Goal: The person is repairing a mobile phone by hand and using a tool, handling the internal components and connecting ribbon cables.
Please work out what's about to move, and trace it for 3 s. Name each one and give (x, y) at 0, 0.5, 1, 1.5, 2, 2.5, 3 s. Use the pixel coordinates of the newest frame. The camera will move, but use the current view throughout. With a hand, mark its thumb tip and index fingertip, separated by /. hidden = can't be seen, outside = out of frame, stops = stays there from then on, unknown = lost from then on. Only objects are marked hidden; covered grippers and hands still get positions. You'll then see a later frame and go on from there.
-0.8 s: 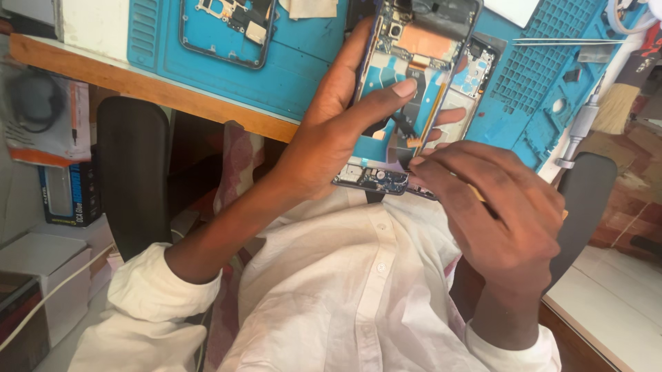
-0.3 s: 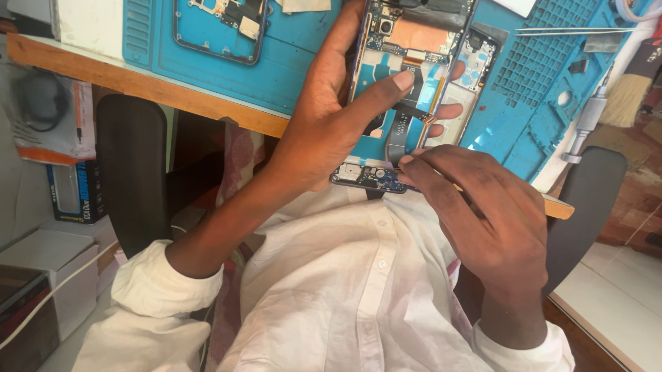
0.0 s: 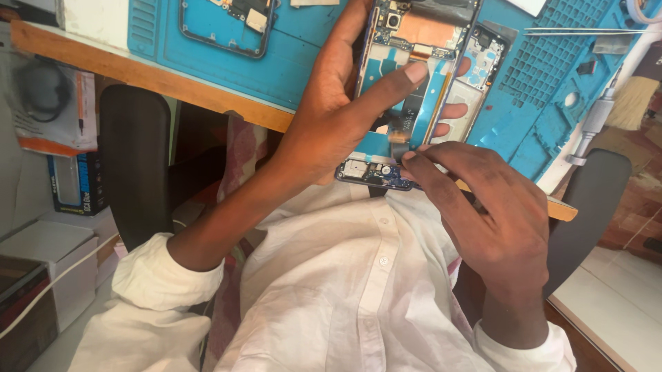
opened smartphone with ribbon cables: (409, 81) (407, 80) (404, 72) (402, 69) (399, 71) (403, 79) (399, 79)
left hand: (414, 79)/outside (411, 70)/(402, 2) (419, 158)/outside (428, 136)/outside (420, 137)/(313, 2) (438, 143)/outside (440, 133)/outside
right hand: (417, 180)/(412, 151) (415, 174)/(407, 153) (440, 150)/(448, 131) (436, 160)/(456, 122) (435, 160)/(444, 132) (439, 160)/(445, 140) (437, 159)/(445, 137)

